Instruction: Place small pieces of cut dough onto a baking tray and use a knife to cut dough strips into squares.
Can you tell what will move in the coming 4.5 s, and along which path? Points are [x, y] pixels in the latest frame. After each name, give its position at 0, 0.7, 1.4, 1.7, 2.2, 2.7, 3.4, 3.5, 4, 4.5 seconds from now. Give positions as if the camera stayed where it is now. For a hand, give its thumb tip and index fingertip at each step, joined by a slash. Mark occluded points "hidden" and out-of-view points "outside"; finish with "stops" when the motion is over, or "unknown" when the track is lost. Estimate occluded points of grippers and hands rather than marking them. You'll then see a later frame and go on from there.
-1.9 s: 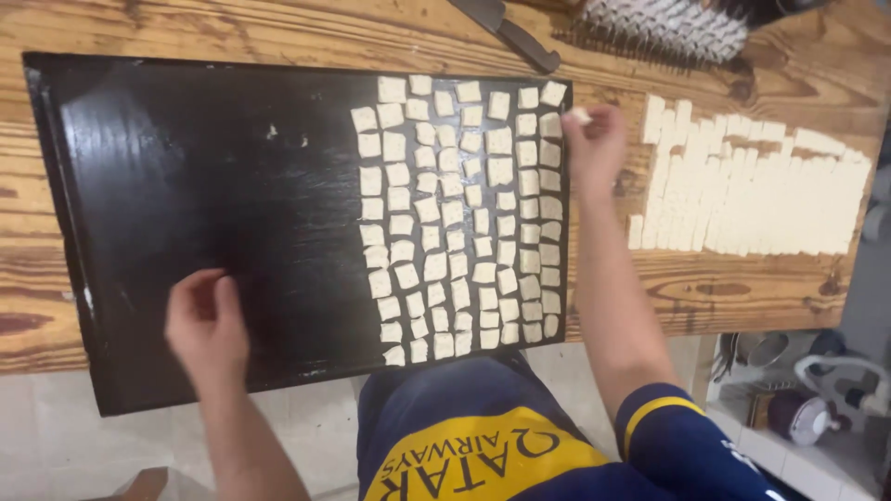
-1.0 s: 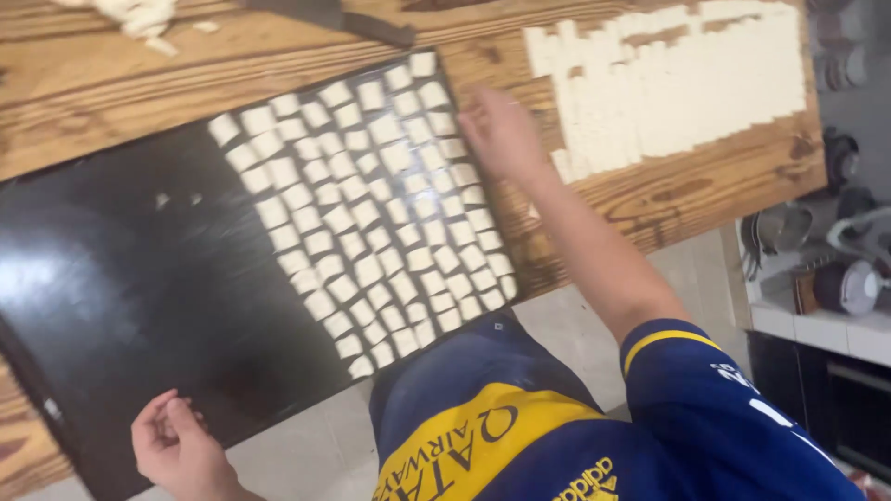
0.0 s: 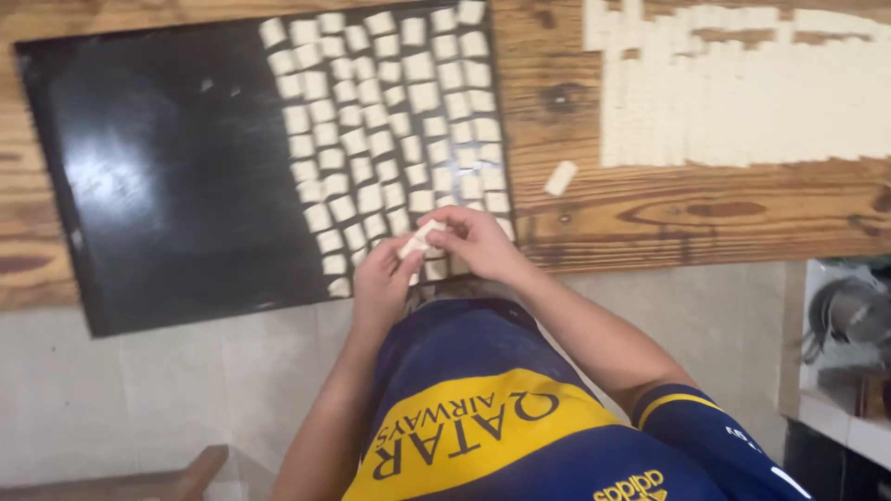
short dough strip: [422, 239] [319, 273] [312, 285] [325, 281] [311, 281] stops
short dough strip: [594, 25] [597, 34] [600, 43] [603, 34] [397, 214] [264, 299] [289, 255] [282, 237] [289, 205] [289, 205]
left hand: [417, 256]/[411, 239] [311, 289]/[287, 281] [343, 280]/[329, 276] [372, 259]/[359, 251] [403, 221]/[395, 202] [260, 304]/[257, 287] [282, 252]/[270, 247] [281, 241]/[267, 233] [263, 251]/[250, 241] [407, 190]/[406, 186]
right hand: [426, 233]/[420, 214] [304, 270]/[299, 256] [602, 44]/[618, 25] [606, 49]/[605, 35] [398, 214]/[389, 197] [291, 249]/[282, 239] [268, 226]/[266, 208] [255, 238]/[258, 223] [289, 192]/[281, 164] [611, 48]/[609, 13]

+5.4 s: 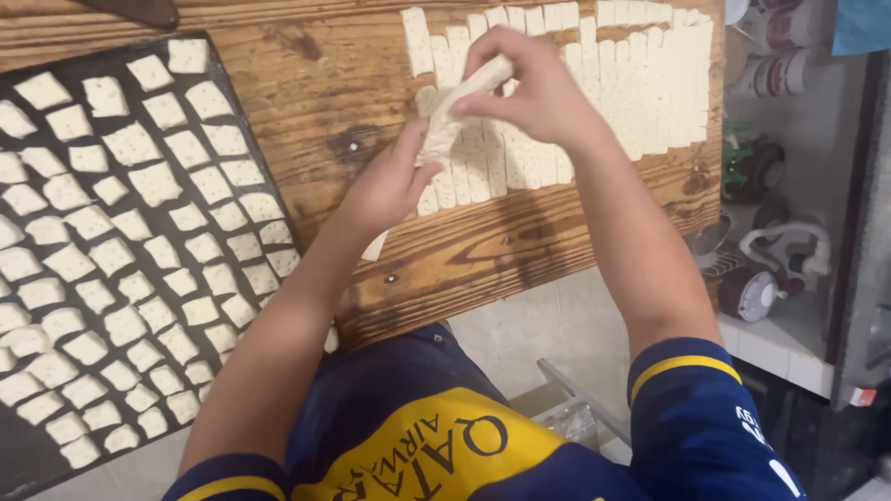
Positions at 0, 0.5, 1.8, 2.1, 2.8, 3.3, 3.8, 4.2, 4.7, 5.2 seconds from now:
long dough strip: [457, 109] [319, 247] outside outside outside outside outside outside outside outside
short dough strip: hidden hidden [394, 192] [394, 192] [394, 192] [394, 192] [394, 192] [394, 192] [394, 192] [409, 205]
left hand: [438, 164]/[435, 129] [316, 256]/[328, 240] outside outside outside outside outside outside outside outside
right hand: [453, 107]/[467, 78] [332, 150]/[317, 146] outside outside outside outside outside outside outside [297, 145]/[294, 134]

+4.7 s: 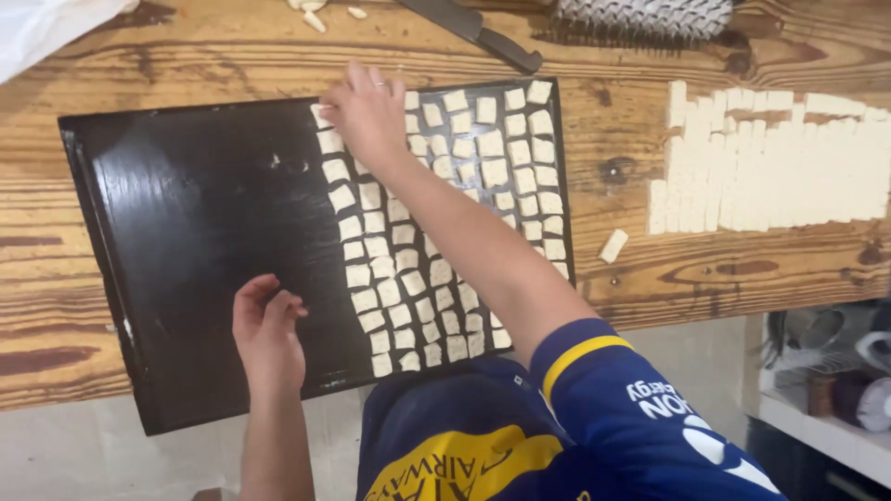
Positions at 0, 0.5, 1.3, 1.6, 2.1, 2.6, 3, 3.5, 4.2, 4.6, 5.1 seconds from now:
long dough strip: [323, 116] [378, 110] hidden hidden hidden hidden hidden hidden hidden hidden hidden
short dough strip: [657, 206] [667, 217] [684, 236] [586, 289] [340, 398] [360, 384] [347, 364] [342, 321] stops
short dough strip: [677, 104] [677, 104] [677, 104] [677, 104] [677, 104] [677, 104] [677, 104] [677, 104] [684, 104] [679, 114] [557, 240]
left hand: [286, 294]/[270, 281] [410, 305]/[412, 298] [692, 249]/[688, 224] [600, 285]/[592, 262] [351, 410]/[329, 393] [362, 394]/[347, 375] [337, 380]/[327, 365] [308, 386]/[295, 369] [378, 345]/[381, 337] [479, 328]/[474, 319] [559, 264]/[544, 229]
right hand: [320, 112]/[324, 103] [631, 152]/[622, 146] [682, 242]/[689, 222] [621, 241]/[620, 227] [383, 367]/[381, 347] [341, 369]/[340, 354] [325, 360]/[329, 345] [332, 323]/[335, 310] [704, 122]/[711, 102] [688, 121]/[692, 110] [578, 248]/[564, 225]

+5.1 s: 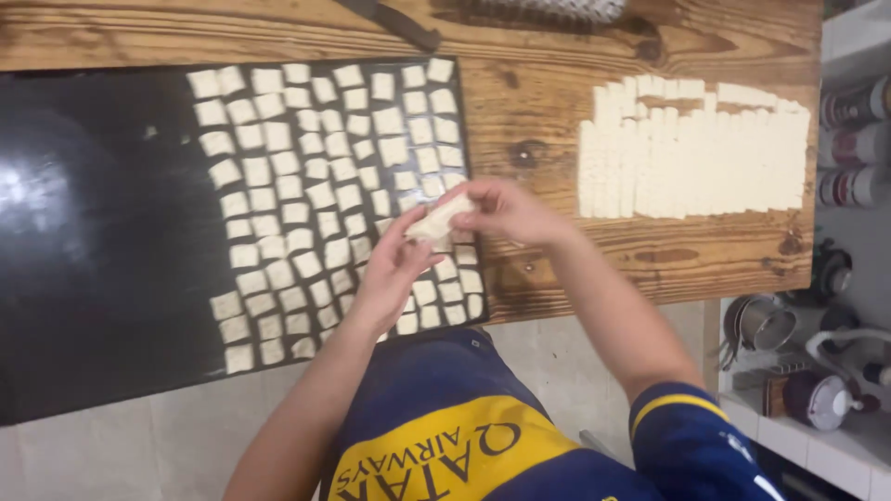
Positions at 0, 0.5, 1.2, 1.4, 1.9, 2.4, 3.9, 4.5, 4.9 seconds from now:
short dough strip: [440, 220] [261, 318] [192, 313] [201, 314] [196, 234] [200, 228] hidden hidden hidden
long dough strip: [588, 168] [588, 168] [588, 168] [588, 168] [588, 168] [588, 168] [564, 212] [265, 283] [195, 287]
left hand: [430, 241]/[422, 207] [260, 323]/[255, 306] [187, 324]/[190, 302] [191, 317]/[191, 298] [204, 287]/[180, 279] [169, 292]/[146, 277] [573, 211]/[576, 188] [269, 277]/[258, 245] [197, 272]/[172, 254]
right hand: [448, 224]/[434, 200] [294, 278]/[288, 259] [170, 307]/[167, 294] [193, 261]/[196, 254] [189, 232]/[181, 225] [341, 184]/[340, 160] [612, 175]/[595, 173] [301, 233]/[300, 214] [201, 210]/[204, 197]

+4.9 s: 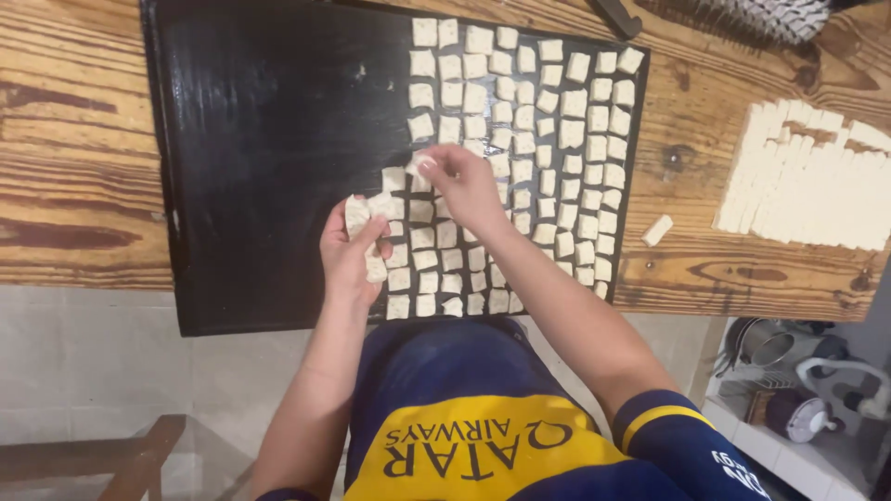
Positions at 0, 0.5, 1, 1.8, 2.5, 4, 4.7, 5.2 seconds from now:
black baking tray: [397, 170] [397, 170] [397, 170] [397, 170] [397, 170] [397, 170] [319, 225] [265, 263]
kitchen knife: [613, 13] [613, 13] [613, 13] [613, 13] [613, 13] [613, 13] [646, 88] [695, 197]
small rectangular dough piece: [657, 230] [657, 230] [657, 230] [657, 230] [657, 230] [686, 230] [752, 260] [752, 260]
long dough strip: [366, 234] [362, 212] [371, 201] [368, 203] [372, 142] hidden hidden hidden
left hand: [385, 221]/[363, 199] [365, 187]/[357, 170] [374, 183]/[366, 163] [363, 148]/[355, 142] [355, 145]/[347, 112] unknown
right hand: [417, 164]/[418, 151] [372, 173]/[371, 156] [376, 131]/[377, 125] [388, 85]/[382, 79] [378, 145]/[381, 125] [657, 221]/[692, 208] [602, 323]/[574, 323] [489, 328]/[477, 322]

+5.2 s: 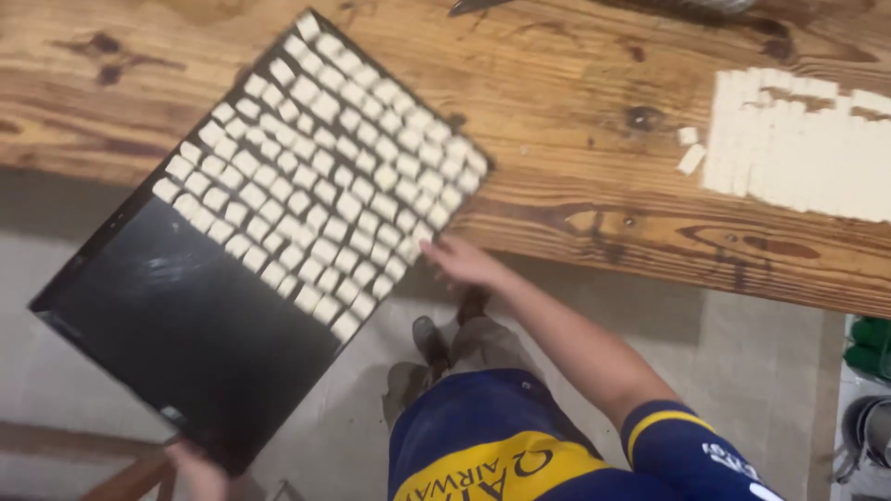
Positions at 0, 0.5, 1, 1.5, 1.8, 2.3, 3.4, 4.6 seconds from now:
black baking tray: [265, 237] [301, 213] [314, 179] [320, 168] [367, 165] stops
small rectangular dough piece: [692, 159] [692, 159] [692, 159] [692, 159] [692, 159] [702, 129] [451, 245] [463, 252]
left hand: [180, 433]/[212, 410] [275, 484]/[311, 426] [339, 365]/[398, 351] [286, 294]/[336, 265] [319, 284]/[355, 270] [443, 247]/[439, 244] [422, 290]/[415, 276] [429, 225]/[436, 224]
right hand: [421, 242]/[428, 260] [498, 287]/[467, 305] [431, 349]/[431, 336] [563, 265]/[555, 277] [647, 226]/[666, 223] [675, 153]/[694, 128] [454, 256]/[454, 245] [681, 107]/[689, 89]

